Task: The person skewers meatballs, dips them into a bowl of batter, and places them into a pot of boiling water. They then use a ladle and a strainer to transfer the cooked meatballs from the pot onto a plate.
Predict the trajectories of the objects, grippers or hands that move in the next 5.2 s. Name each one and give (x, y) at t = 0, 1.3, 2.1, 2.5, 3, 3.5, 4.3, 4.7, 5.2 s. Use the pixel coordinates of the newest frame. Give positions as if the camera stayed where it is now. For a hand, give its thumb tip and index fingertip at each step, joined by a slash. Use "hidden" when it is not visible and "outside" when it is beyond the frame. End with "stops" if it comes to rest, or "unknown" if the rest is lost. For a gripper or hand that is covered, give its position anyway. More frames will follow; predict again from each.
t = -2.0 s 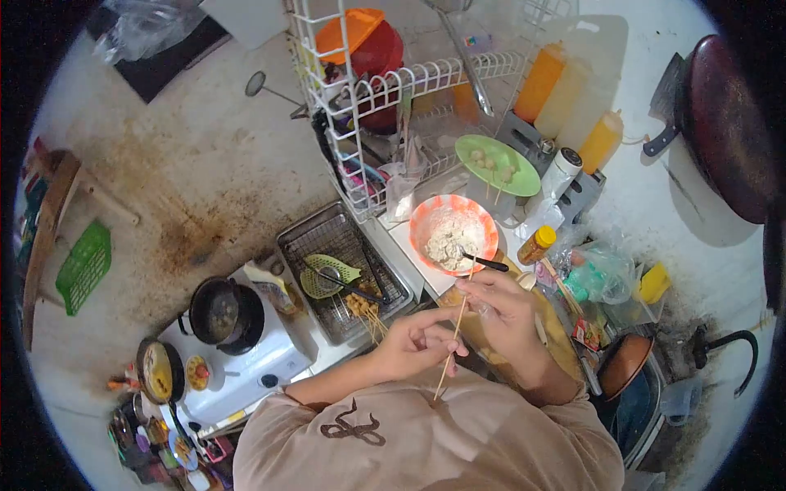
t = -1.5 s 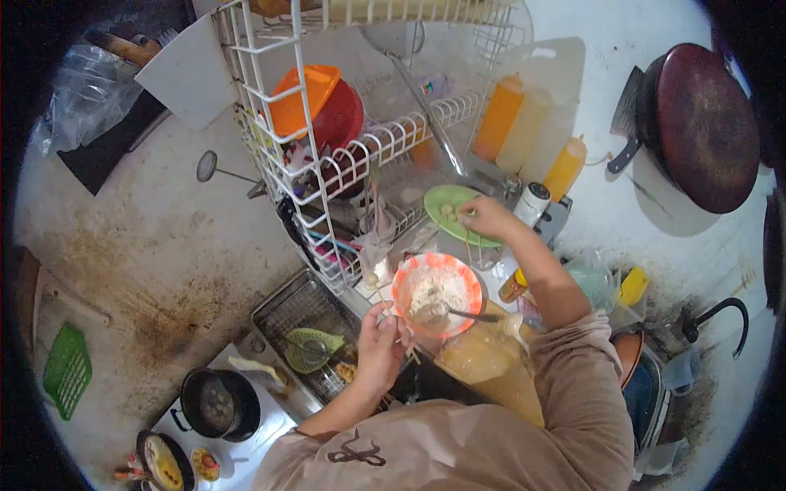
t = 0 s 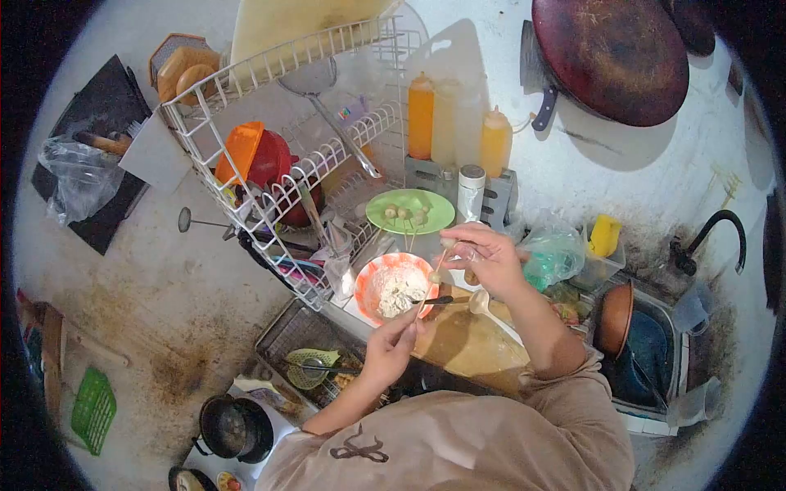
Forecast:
bamboo skewer: (427, 292) (426, 335) (403, 324) (395, 308) (388, 299) (433, 300) (446, 325) (449, 332) (436, 341)
small pale meatball: (436, 277) (436, 315) (409, 302) (401, 288) (396, 282) (441, 287) (465, 317) (468, 325) (453, 332)
small pale meatball: (447, 243) (441, 299) (415, 284) (403, 278) (399, 273) (448, 278) (474, 313) (476, 320) (462, 327)
small pale meatball: hidden hidden hidden hidden hidden (458, 260) (480, 301) (483, 313) (471, 322)
left hand: (415, 327)/(418, 306) (423, 375)/(427, 352) (385, 351)/(392, 337) (376, 328)/(381, 313) (361, 320)/(367, 306) (405, 327)/(414, 312) (410, 348)/(430, 333) (412, 366)/(430, 351) (406, 380)/(423, 358)
right hand: (458, 251)/(444, 235) (472, 311)/(447, 308) (418, 304)/(386, 296) (433, 206)/(421, 192) (419, 199)/(415, 191) (457, 268)/(436, 250) (504, 309)/(480, 295) (504, 321)/(481, 314) (482, 329)/(460, 322)

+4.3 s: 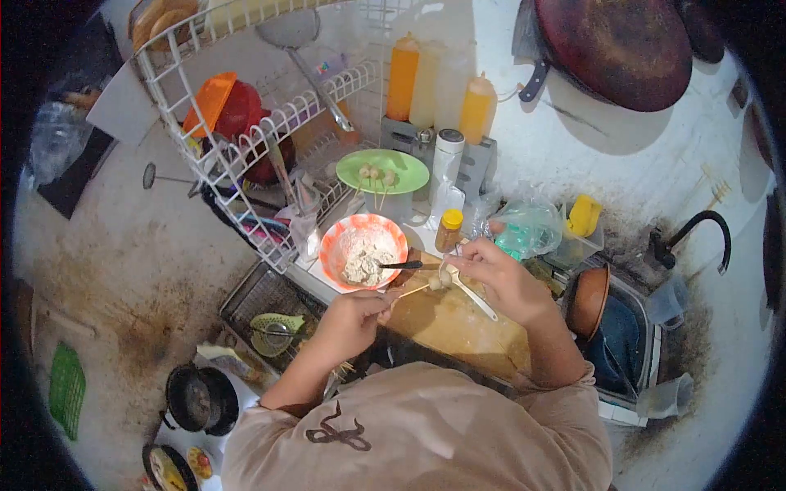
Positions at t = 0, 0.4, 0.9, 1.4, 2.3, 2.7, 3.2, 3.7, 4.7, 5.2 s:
bamboo skewer: (414, 291) (417, 299) (403, 308) (365, 249) (376, 193) hidden hidden hidden hidden hidden
small pale meatball: (435, 284) (437, 293) (421, 299) (361, 231) (376, 182) hidden hidden hidden hidden hidden
small pale meatball: (445, 280) (446, 287) (431, 294) (359, 219) (377, 175) hidden hidden hidden hidden hidden
small pale meatball: (452, 268) (454, 280) (441, 290) (358, 206) (381, 170) hidden hidden hidden hidden hidden
left hand: (375, 313)/(396, 297) (376, 334)/(396, 318) (370, 348)/(388, 325) (373, 289)/(376, 274) (372, 336)/(381, 334) (349, 367)/(357, 374) (309, 483)/(317, 481) outside (311, 415)/(317, 422) (299, 432)/(306, 438)
right hand: (478, 276)/(453, 259) (478, 290)/(453, 279) (453, 297)/(430, 288) (407, 318)/(399, 289) (406, 189)/(413, 209) (381, 256)/(379, 253) (293, 484)/(283, 486) (305, 414)/(301, 416) (515, 303)/(513, 297) (480, 294)/(487, 292)

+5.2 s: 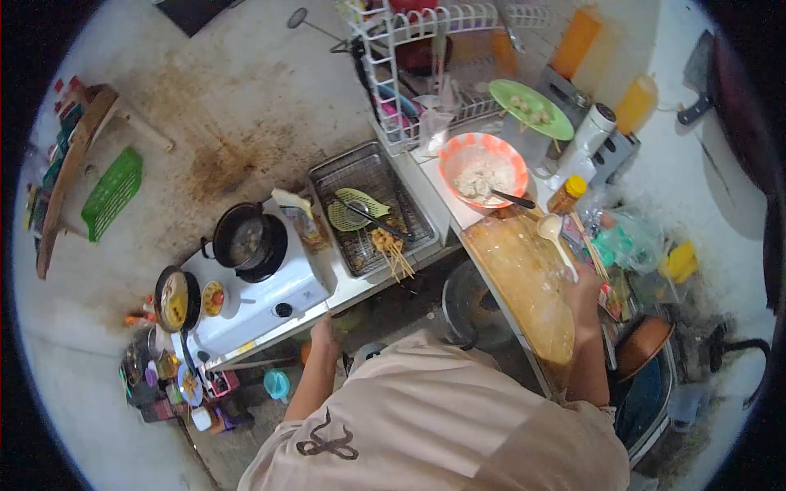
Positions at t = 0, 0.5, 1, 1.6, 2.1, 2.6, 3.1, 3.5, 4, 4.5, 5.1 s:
cream plastic ladle: (559, 245) (591, 232) (504, 231) (504, 264) (549, 273) (621, 305) (608, 285) (547, 278) (265, 229) (234, 226) (238, 252)
small metal mesh strainer: (356, 214) (356, 214) (356, 214) (356, 214) (356, 214) (356, 214) (358, 212) (348, 219) (223, 273) (163, 293) (158, 290)
left hand: (327, 310)/(330, 319) (291, 317)/(290, 318) (289, 312)/(289, 321) (287, 315)/(281, 321) (302, 315)/(298, 321) (365, 243)/(360, 244) (361, 225)/(359, 236) (346, 244)/(351, 249) (246, 318)/(254, 323) (189, 333)/(199, 336) (182, 328)/(193, 331)
right hand: (567, 270)/(573, 271) (577, 267)/(580, 264) (499, 280)/(499, 282) (499, 309)/(499, 308) (539, 315)/(537, 315) (598, 341)/(600, 337) (600, 323)/(597, 320) (546, 312)/(549, 308) (290, 249)/(287, 240) (234, 231)/(238, 226) (237, 248)/(243, 247)

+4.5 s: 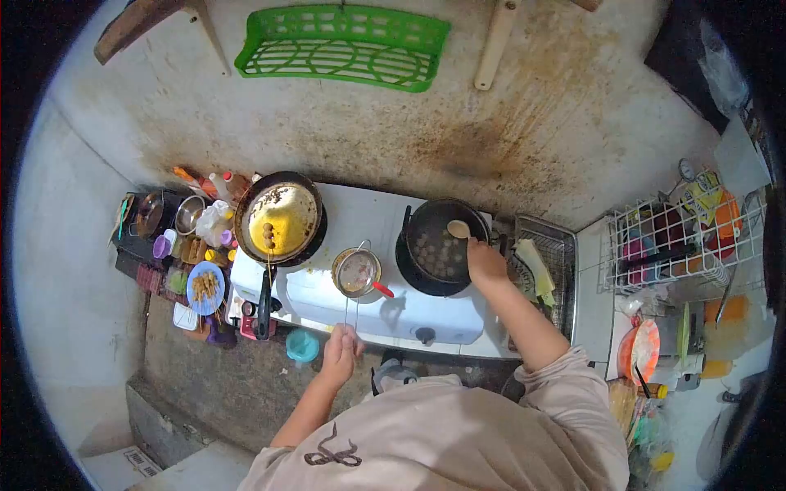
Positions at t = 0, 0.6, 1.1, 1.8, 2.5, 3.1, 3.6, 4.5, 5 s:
cream plastic ladle: (467, 236) (448, 264) (441, 256) (482, 250) (488, 245) (499, 238) (452, 235) (466, 252) (493, 240)
small metal mesh strainer: (357, 273) (355, 266) (349, 281) (431, 271) (462, 250) (454, 252) (431, 242) (441, 233) (455, 253)
left hand: (349, 335)/(353, 340) (346, 328)/(351, 331) (343, 344)/(348, 346) (414, 296)/(423, 302) (434, 279)/(444, 291) (424, 281)/(435, 293) (404, 277)/(417, 289) (409, 266)/(421, 278) (428, 275)/(437, 285)
right hand: (476, 251)/(477, 246) (460, 267)/(463, 268) (456, 251)/(456, 257) (510, 249)/(504, 260) (499, 293)/(502, 274) (508, 280)/(510, 263) (462, 242)/(462, 240) (486, 246)/(483, 258) (514, 246)/(508, 250)

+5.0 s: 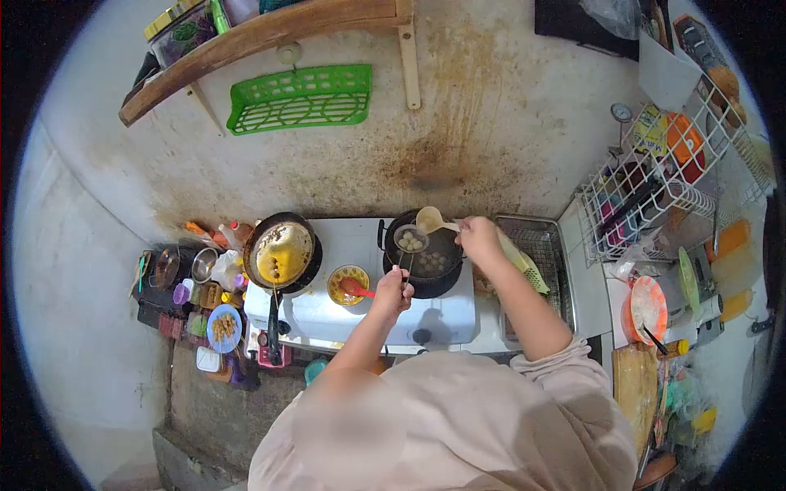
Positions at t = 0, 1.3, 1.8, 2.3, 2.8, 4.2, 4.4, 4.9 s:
cream plastic ladle: (443, 225) (433, 226) (430, 237) (431, 240) (446, 225) (419, 264) stops
small metal mesh strainer: (410, 241) (415, 234) (413, 236) (416, 241) (413, 235) (374, 231) (373, 230) (380, 234)
left hand: (395, 266)/(407, 275) (398, 264)/(408, 276) (401, 263)/(411, 274) (404, 266)/(414, 278) (400, 268)/(409, 277) (359, 273)/(370, 285) (359, 272)/(369, 284) (365, 273)/(376, 284)
right hand: (462, 225)/(460, 231) (453, 256)/(448, 239) (452, 270)/(445, 250) (456, 272)/(447, 254) (472, 259)/(465, 241) (430, 258)/(433, 261) (433, 253)/(435, 261) (434, 262)/(434, 263)

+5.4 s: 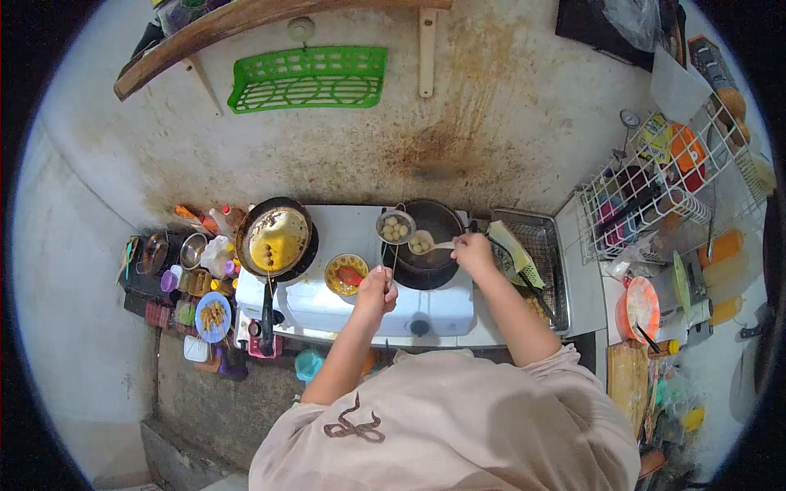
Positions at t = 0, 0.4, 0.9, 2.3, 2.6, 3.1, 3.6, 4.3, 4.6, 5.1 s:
cream plastic ladle: (436, 245) (441, 220) (453, 218) (435, 253) (431, 257) (451, 229) (466, 223) (453, 216) (442, 231) (451, 225)
small metal mesh strainer: (395, 228) (413, 228) (432, 223) (401, 213) (403, 215) (406, 217) (409, 220) (431, 227) stops
left hand: (380, 265)/(390, 276) (402, 259)/(412, 269) (418, 256)/(428, 266) (390, 251)/(399, 262) unknown
right hand: (455, 239)/(455, 245) (464, 242)/(461, 234) (475, 262)/(474, 242) (451, 257)/(449, 256) (444, 252)/(448, 255) (470, 221)/(470, 234) (486, 219)/(484, 223) (468, 250)/(465, 234) (461, 273)/(458, 254) (474, 271)/(469, 252)

